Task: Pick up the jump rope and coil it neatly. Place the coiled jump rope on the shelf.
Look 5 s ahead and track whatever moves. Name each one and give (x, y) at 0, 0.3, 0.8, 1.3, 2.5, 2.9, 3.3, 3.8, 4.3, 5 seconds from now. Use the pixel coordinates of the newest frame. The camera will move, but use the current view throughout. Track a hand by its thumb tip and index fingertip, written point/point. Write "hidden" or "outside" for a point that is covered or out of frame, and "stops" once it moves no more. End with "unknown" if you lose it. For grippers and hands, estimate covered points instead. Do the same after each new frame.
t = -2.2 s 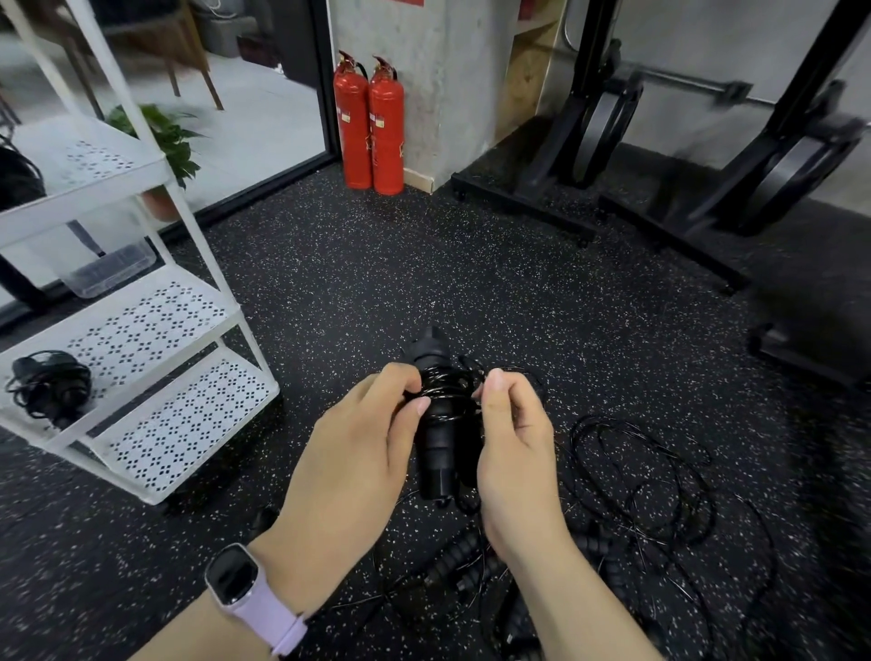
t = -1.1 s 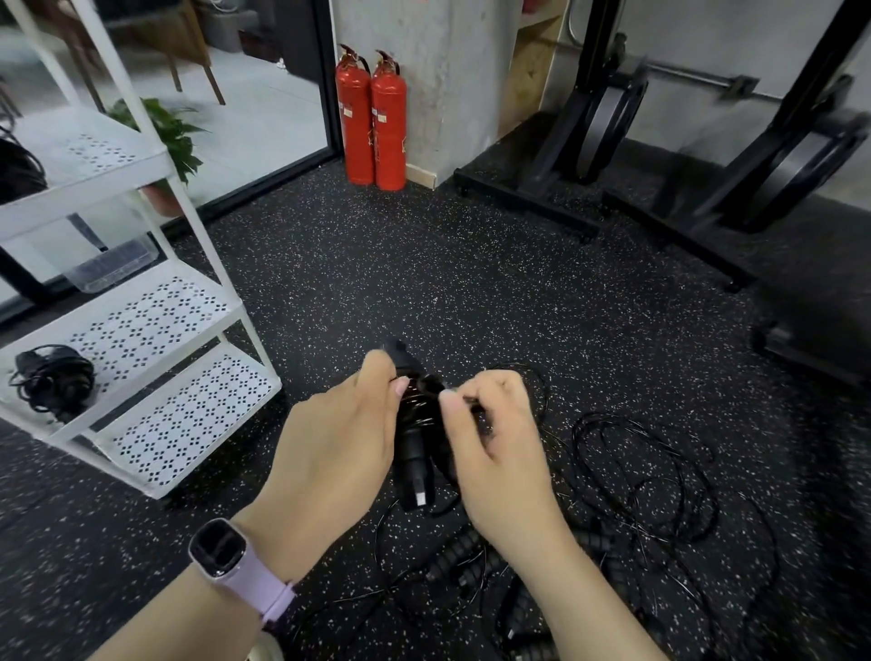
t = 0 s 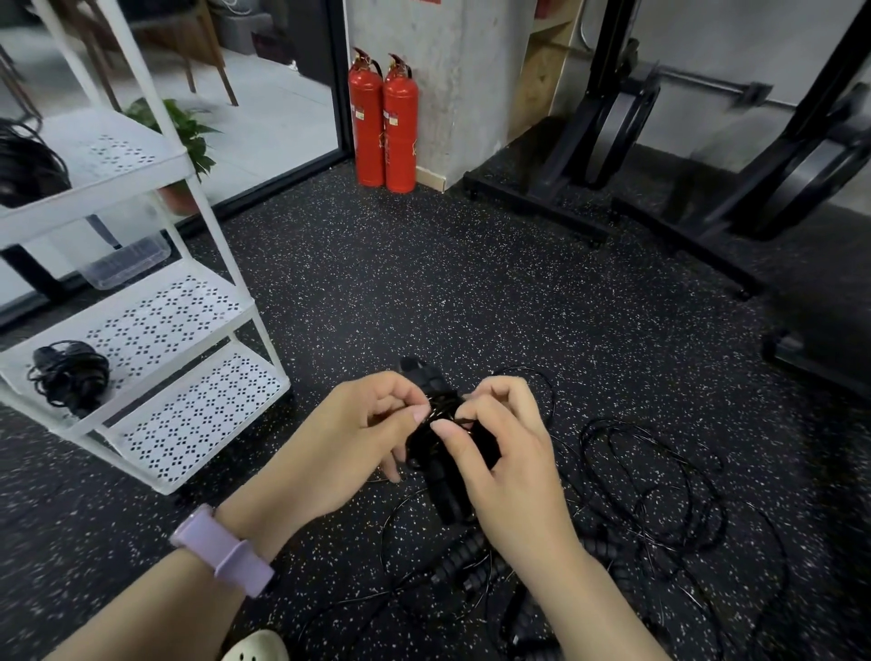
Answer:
black jump rope with foam handles: (448, 436) (444, 431) (447, 416) (441, 410) (399, 358) (325, 349) (247, 369) (137, 328) (139, 328) (132, 338)
left hand: (421, 407)/(429, 412) (413, 412)/(421, 411) (405, 393)/(396, 411) (382, 364)/(386, 385) (347, 370)/(358, 377) (295, 386)/(283, 372) (205, 384)/(212, 409) (100, 344)/(121, 361) (120, 347)/(123, 353) (163, 346)/(155, 350)
right hand: (443, 417)/(455, 432) (431, 422)/(444, 434) (401, 477)/(450, 366) (410, 467)/(450, 370) (501, 353)/(480, 355) (312, 362)/(323, 323) (221, 372)/(226, 336) (115, 335)/(110, 313) (203, 358)/(181, 350) (255, 359)/(244, 352)

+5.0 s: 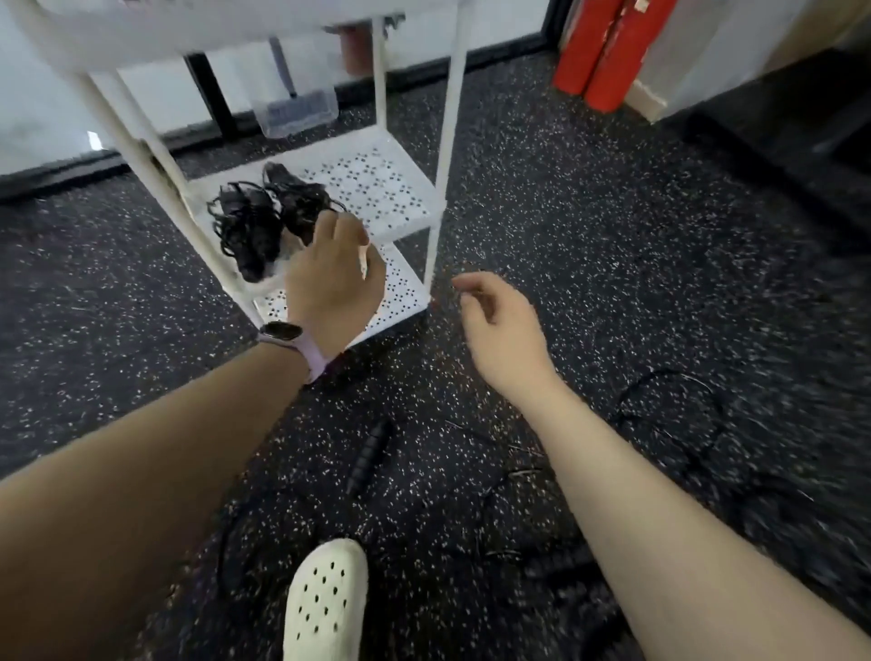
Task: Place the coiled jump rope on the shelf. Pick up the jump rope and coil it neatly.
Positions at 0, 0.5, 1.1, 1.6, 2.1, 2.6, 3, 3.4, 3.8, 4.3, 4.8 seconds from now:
black jump rope with foam handles: (369, 457) (381, 450) (454, 466) (577, 492) (862, 630) outside (832, 647) (713, 560) (818, 635) outside (804, 481)
left hand: (369, 241)/(358, 241) (392, 477)/(352, 450) (453, 497)/(441, 486) (516, 463)/(519, 484) (553, 542)/(536, 543) (684, 519)/(672, 520) (676, 503)/(657, 535) (737, 462)/(723, 496) (814, 522)/(741, 552) outside outside
right hand: (471, 295)/(456, 280) (513, 467)/(501, 463) (454, 460)/(451, 476) (569, 508)/(583, 519) (865, 595)/outside outside (832, 632)/(816, 633) (730, 571)/(716, 561) (802, 625)/(809, 641) outside outside

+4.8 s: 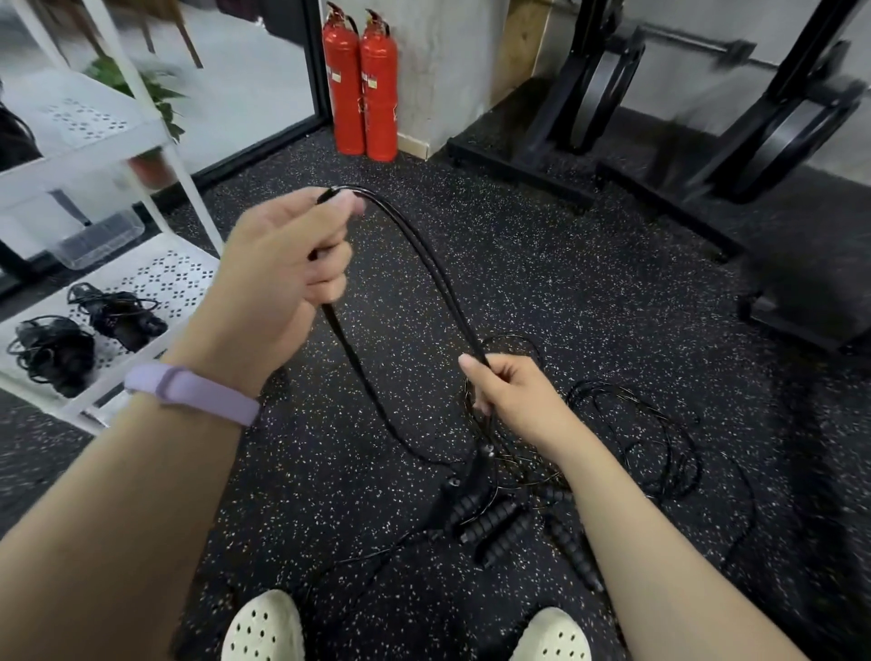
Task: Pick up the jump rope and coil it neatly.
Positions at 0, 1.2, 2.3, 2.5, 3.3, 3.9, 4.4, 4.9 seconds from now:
black jump rope with foam handles: (429, 354) (483, 408) (477, 439) (474, 434) (518, 370) (449, 377) (481, 359) (448, 372)
left hand: (351, 206)/(359, 229) (493, 412)/(484, 475) (471, 318)/(486, 338) (457, 322)/(467, 327) (480, 321)/(452, 361) (472, 350)/(459, 380) (486, 320)/(471, 361) (468, 351)/(455, 394)
right hand: (461, 355)/(488, 399) (546, 307)/(509, 317) (444, 436)/(417, 434) (467, 442)/(408, 450) (505, 419)/(474, 398) (415, 438)/(453, 389) (490, 346)/(443, 381) (415, 419)/(472, 391)

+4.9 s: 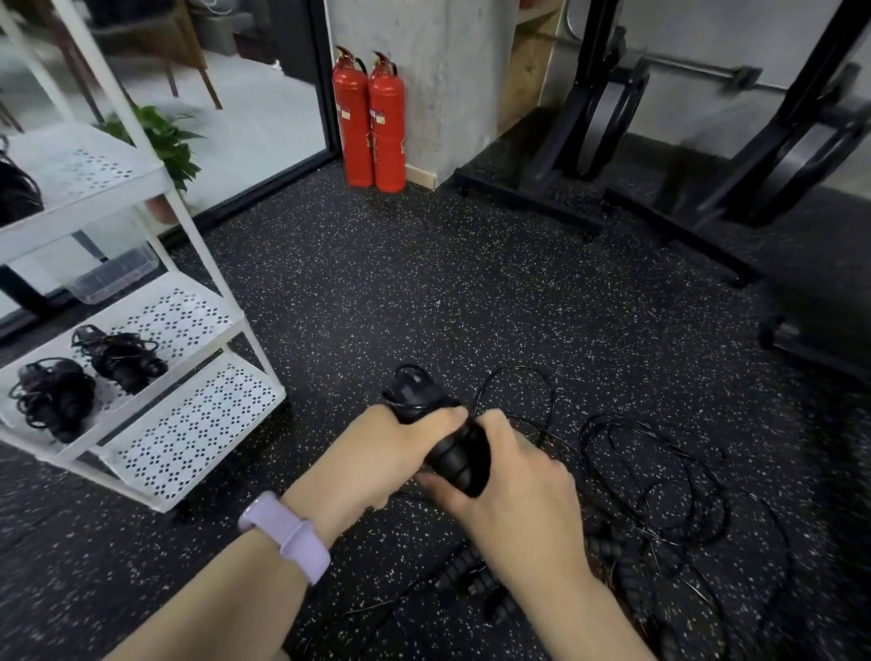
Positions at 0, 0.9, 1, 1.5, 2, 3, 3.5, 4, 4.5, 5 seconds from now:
black jump rope with foam handles: (444, 429) (461, 405) (461, 407) (437, 409) (455, 406) (523, 379) (554, 378) (532, 385) (516, 392) (563, 382)
left hand: (465, 405)/(451, 454) (457, 385)/(441, 429) (457, 388)/(437, 425) (454, 389)/(438, 431) (459, 391)/(449, 425) (439, 406)/(460, 431) (438, 395)/(426, 433) (420, 404)/(443, 432) (370, 424)/(388, 443) (349, 406)/(355, 407)
right hand: (408, 482)/(470, 449) (470, 421)/(460, 436) (465, 428)/(467, 432) (425, 464)/(460, 417) (487, 401)/(425, 429) (526, 383)/(517, 404) (572, 371)/(518, 379) (548, 375)/(501, 388) (533, 392)/(508, 412) (586, 378)/(533, 386)

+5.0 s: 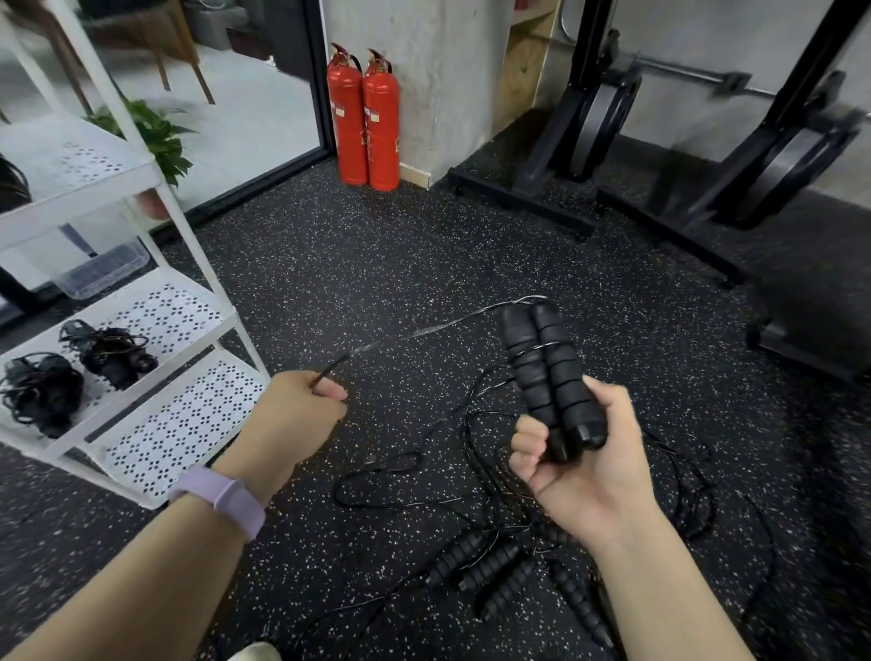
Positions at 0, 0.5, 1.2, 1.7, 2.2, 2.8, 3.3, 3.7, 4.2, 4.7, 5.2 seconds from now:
black jump rope with foam handles: (551, 377) (533, 389) (482, 418) (519, 452) (551, 441) (518, 446) (527, 405) (436, 409) (459, 407) (457, 421) (448, 416)
left hand: (340, 401)/(346, 401) (397, 401)/(379, 404) (429, 406)/(428, 438) (387, 384)/(388, 397) (382, 428)/(369, 375) (440, 469)/(449, 355) (443, 378)/(448, 403) (447, 368)/(422, 391) (453, 372)/(426, 419) (475, 411)/(459, 456) (454, 384)/(449, 433)
right hand: (573, 373)/(522, 381) (551, 380)/(507, 391) (510, 405)/(438, 440) (542, 437)/(504, 473) (563, 433)/(562, 463) (552, 464)/(526, 441) (549, 437)/(528, 416) (427, 467)/(447, 397) (447, 433)/(449, 450) (428, 460)/(496, 444) (430, 451)/(439, 442)

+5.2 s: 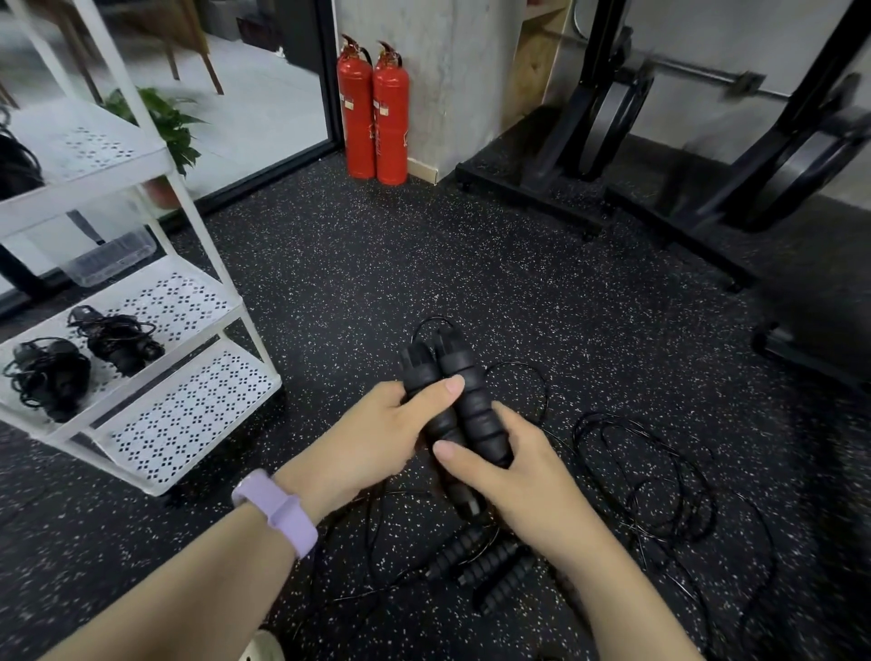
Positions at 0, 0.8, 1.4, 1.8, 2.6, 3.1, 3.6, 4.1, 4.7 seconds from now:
black jump rope with foam handles: (456, 409) (440, 418) (456, 415) (429, 417) (464, 407) (430, 407) (460, 401) (453, 391) (451, 403)
left hand: (463, 377)/(457, 426) (451, 383)/(444, 437) (450, 387)/(419, 432) (457, 383)/(429, 430) (459, 396)/(435, 437) (450, 394)/(430, 425) (462, 395)/(464, 415) (457, 400)/(436, 423) (463, 378)/(464, 416)
right hand: (438, 443)/(446, 435) (412, 477)/(431, 449) (452, 433)/(459, 451) (408, 453)/(452, 406) (477, 407)/(463, 446) (408, 458)/(449, 422) (483, 392)/(437, 428) (451, 424)/(467, 411) (478, 397)/(410, 443)

